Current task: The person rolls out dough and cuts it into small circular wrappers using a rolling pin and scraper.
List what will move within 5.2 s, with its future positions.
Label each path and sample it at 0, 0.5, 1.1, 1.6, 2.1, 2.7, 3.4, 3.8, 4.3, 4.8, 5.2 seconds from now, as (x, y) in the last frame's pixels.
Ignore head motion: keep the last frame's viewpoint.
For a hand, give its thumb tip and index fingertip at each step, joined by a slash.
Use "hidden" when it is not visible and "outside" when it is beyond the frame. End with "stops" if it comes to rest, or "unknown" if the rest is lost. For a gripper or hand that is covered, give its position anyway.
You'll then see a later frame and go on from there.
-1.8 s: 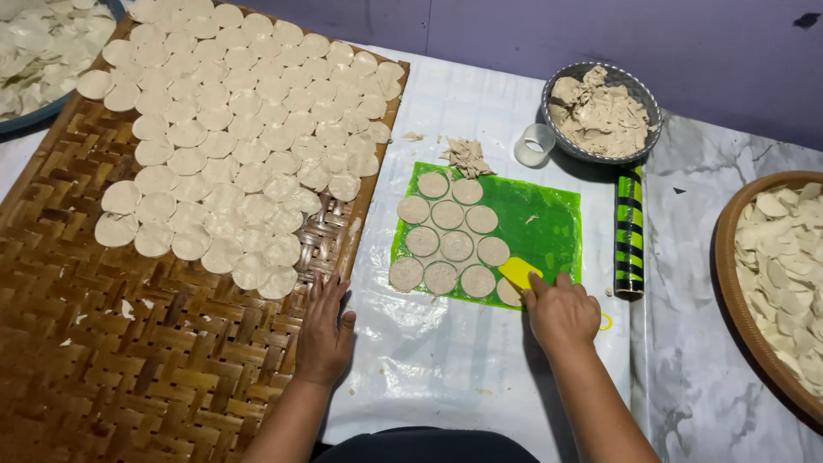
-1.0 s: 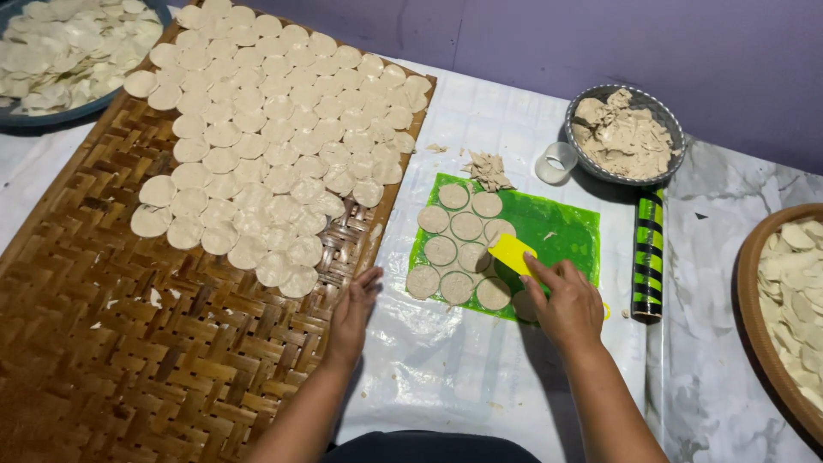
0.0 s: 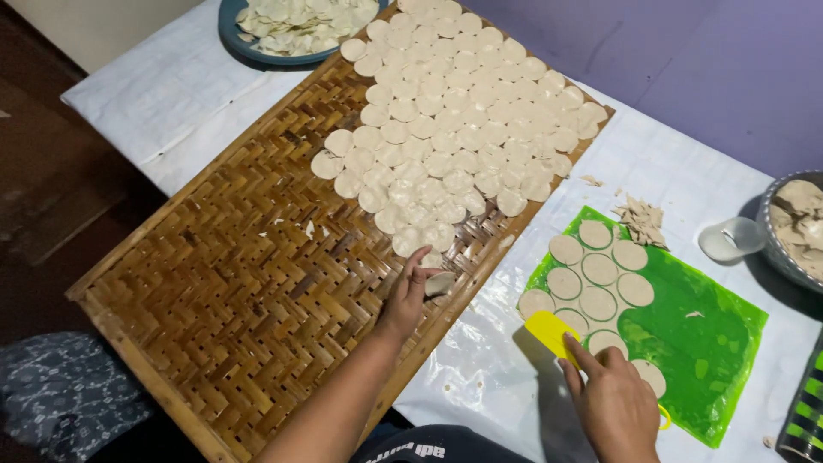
yellow plastic scraper: (553, 333) (561, 337) (599, 358) (713, 431) (674, 413) (608, 370) (568, 366) (573, 366) (573, 367) (584, 367) (665, 350)
round dough wrapper: (438, 283) (383, 246) stops
round dough wrapper: (647, 378) (647, 378) (647, 378) (647, 378) (647, 378) (619, 342) (437, 268) (373, 225) (367, 222) stops
left hand: (418, 267)/(430, 248) (359, 237)/(357, 218) (362, 237)/(340, 211) (474, 305)/(459, 259) (479, 310)/(466, 266) (504, 296)/(539, 321) (406, 255)/(411, 233) (350, 214)/(341, 194) (351, 213)/(332, 194) (335, 212)/(317, 194) (418, 264)/(402, 226)
right hand: (562, 366)/(568, 341) (573, 369)/(578, 344) (608, 394)/(616, 367) (717, 462)/(734, 447) (679, 445)/(693, 425) (625, 409)/(632, 375) (581, 399)/(584, 371) (584, 399)/(590, 371) (585, 401)/(591, 373) (595, 404)/(602, 375) (668, 377)/(684, 363)

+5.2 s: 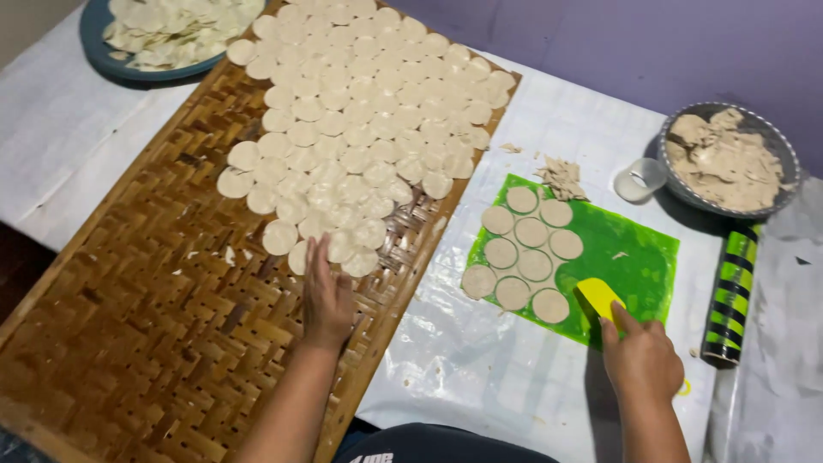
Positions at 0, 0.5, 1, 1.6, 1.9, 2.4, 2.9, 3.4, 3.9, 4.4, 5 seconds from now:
yellow plastic scraper: (599, 298) (590, 267) (573, 244) (483, 292) (492, 300) (511, 311) (521, 317) (568, 274) (581, 231) (576, 220) (478, 267)
round dough wrapper: (564, 244) (564, 244) (545, 245) (443, 276) (370, 252) (251, 213) (247, 209) (237, 209) stops
round dough wrapper: (556, 212) (556, 212) (556, 212) (556, 212) (556, 212) (556, 212) (556, 212) (556, 212) (556, 212) (551, 209) (440, 261)
left hand: (347, 271)/(325, 234) (428, 312)/(417, 270) (408, 270)/(435, 264) (394, 257)/(418, 244) (308, 248)/(304, 224) (207, 210)/(205, 194) (216, 200)/(198, 190) (297, 239)/(271, 213) (398, 290)/(379, 252) (384, 284)/(373, 248) (377, 244)/(422, 245)
right hand: (605, 323)/(617, 306) (595, 286)/(603, 280) (579, 273)/(587, 253) (498, 319)/(496, 292) (508, 325)/(507, 301) (530, 338)/(527, 311) (536, 343)/(537, 317) (574, 297)/(583, 278) (583, 249)/(592, 242) (581, 243)/(588, 226) (500, 292)/(491, 265)

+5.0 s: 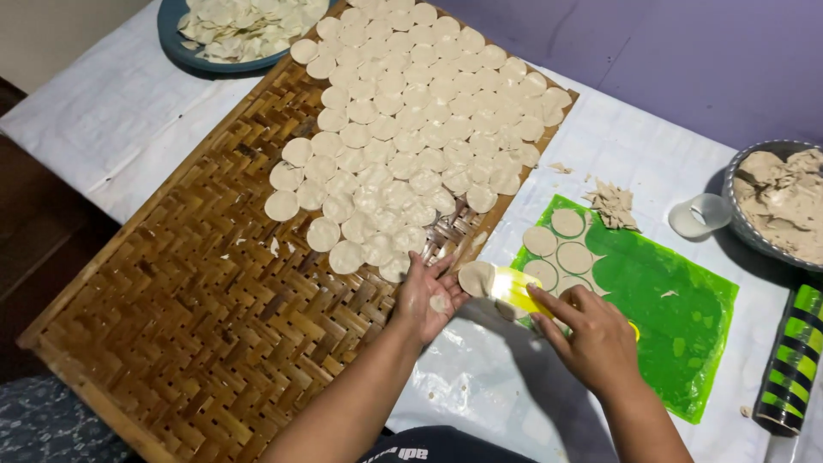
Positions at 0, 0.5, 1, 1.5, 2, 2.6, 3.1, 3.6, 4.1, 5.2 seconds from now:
yellow plastic scraper: (516, 289) (508, 304) (528, 320) (534, 324) (543, 325) (658, 374) (627, 369) (578, 343) (526, 344) (554, 346)
round dough wrapper: (477, 279) (389, 259) (302, 241) (294, 236) stops
round dough wrapper: (589, 336) (589, 336) (589, 336) (589, 336) (589, 336) (589, 336) (589, 336) (542, 327) (485, 321) (314, 219)
left hand: (413, 253)/(457, 258) (346, 250)/(364, 228) (255, 238)/(262, 217) (259, 226)/(253, 212) (262, 227)/(246, 214) (395, 279)/(377, 239) (454, 312)/(448, 271) (453, 291)/(489, 303) (432, 289)/(457, 275) (295, 207)/(283, 187)
right hand: (538, 318)/(530, 289) (522, 333)/(524, 308) (544, 348)/(545, 321) (549, 352)/(550, 325) (560, 358)/(561, 330) (660, 402)/(676, 385) (633, 400)/(644, 380) (593, 381)/(596, 349) (542, 377)/(543, 349) (568, 383)/(573, 354)

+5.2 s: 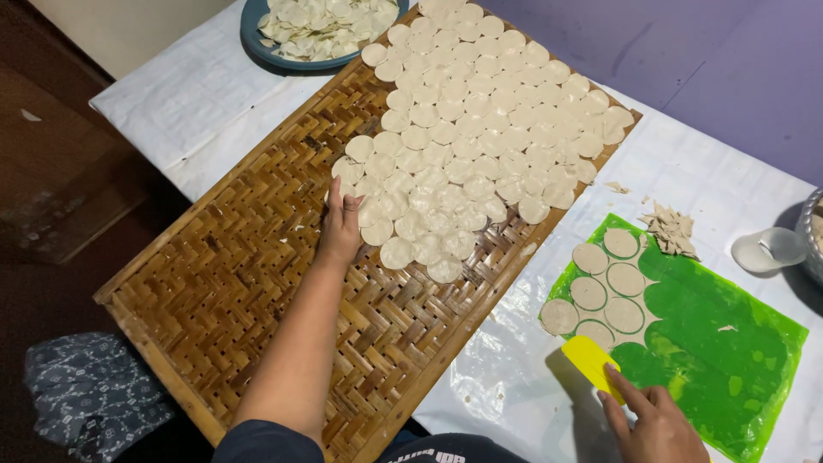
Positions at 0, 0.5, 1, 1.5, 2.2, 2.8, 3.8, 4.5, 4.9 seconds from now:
yellow plastic scraper: (590, 361) (638, 362) (660, 352) (681, 350) (681, 298) (657, 257) (679, 265) (650, 234) (552, 276)
round dough wrapper: (621, 242) (621, 242) (621, 242) (621, 242) (621, 242) (621, 242) (621, 242) (622, 223) (511, 269)
ragged dough scrap: (647, 318) (647, 318) (647, 318) (659, 329) (663, 282) (640, 242) (675, 235) hidden hidden
left hand: (348, 195)/(336, 176) (397, 230)/(374, 196) (509, 335)/(498, 282) (507, 333)/(497, 281) (509, 334)/(497, 282) (509, 329)/(497, 280) (509, 331)/(497, 282) (496, 312)/(489, 274) (443, 250)/(485, 253)
right hand: (603, 401)/(609, 372) (646, 394)/(657, 372) (665, 384)/(677, 363) (680, 372)/(698, 356) (676, 322)/(691, 306) (662, 279)/(672, 263) (686, 283)/(696, 273) (652, 262)/(665, 241) (572, 306)/(566, 273)

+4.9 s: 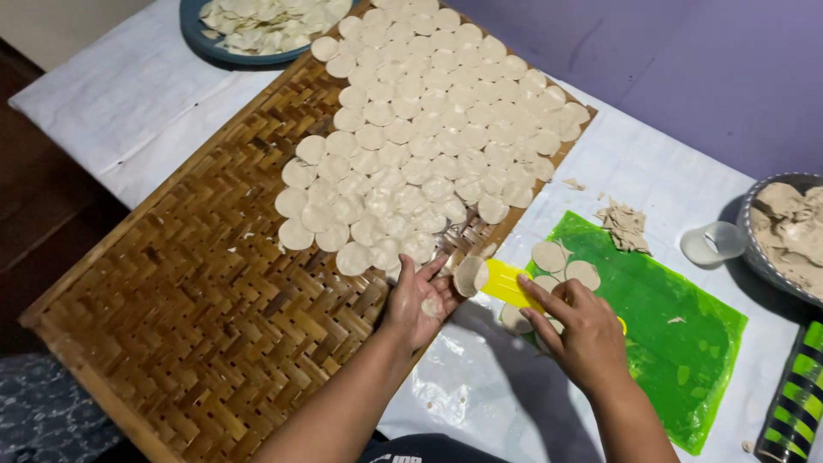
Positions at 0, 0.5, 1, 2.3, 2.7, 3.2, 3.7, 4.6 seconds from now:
yellow plastic scraper: (508, 284) (494, 309) (532, 340) (615, 306) (611, 301) (536, 306) (515, 320) (551, 335)
round dough wrapper: (469, 277) (421, 272) (296, 225) (283, 220) stops
round dough wrapper: (583, 277) (583, 277) (583, 277) (583, 277) (589, 277) (505, 291) (438, 278) (288, 193)
left hand: (403, 257)/(447, 258) (357, 261)/(385, 238) (251, 204)/(250, 188) (463, 332)/(453, 282) (456, 329)/(449, 287) (435, 270)/(474, 283) (385, 260)/(407, 243) (250, 169)/(246, 164)
right hand: (527, 314)/(521, 281) (508, 339)/(511, 309) (548, 369)/(551, 339) (618, 329)/(629, 317) (614, 322)/(627, 307) (554, 341)/(558, 310) (527, 349)/(532, 322) (565, 367)/(574, 338)

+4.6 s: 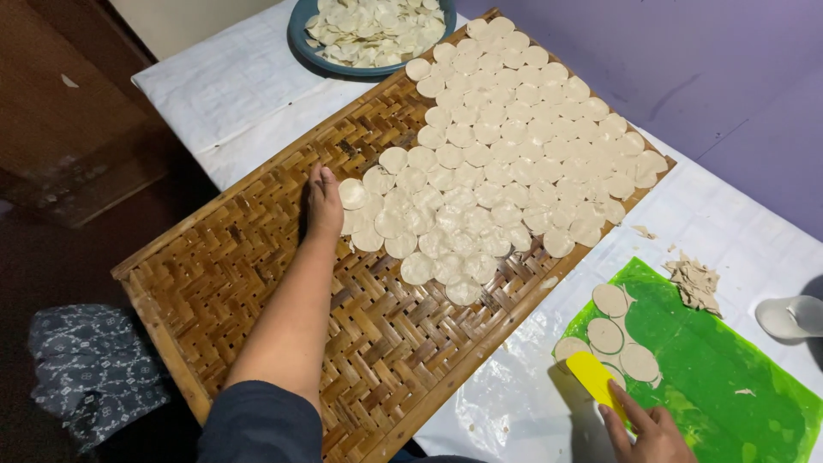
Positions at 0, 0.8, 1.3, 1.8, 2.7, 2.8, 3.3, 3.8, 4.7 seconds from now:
yellow plastic scraper: (593, 377) (690, 417) (664, 399) (674, 359) (709, 374) (696, 357) (649, 326) (697, 384) (662, 381)
round dough wrapper: (639, 363) (639, 363) (639, 363) (643, 357) (664, 357) (664, 357) (649, 352) (644, 362) (644, 357)
left hand: (325, 167)/(319, 163) (473, 303)/(460, 253) (514, 362)/(507, 312) (505, 331)/(513, 308) (609, 357)/(616, 327) (619, 356)/(628, 328) (575, 357)/(577, 328) (556, 355)/(556, 325) (540, 357)/(542, 330)
right hand: (605, 412)/(617, 384) (696, 442)/(715, 431) (670, 424)/(683, 408) (677, 393)/(693, 375) (676, 399)/(712, 384) (673, 381)/(691, 371) (651, 354)/(658, 346) (696, 414)/(718, 385) (660, 410)/(671, 389)

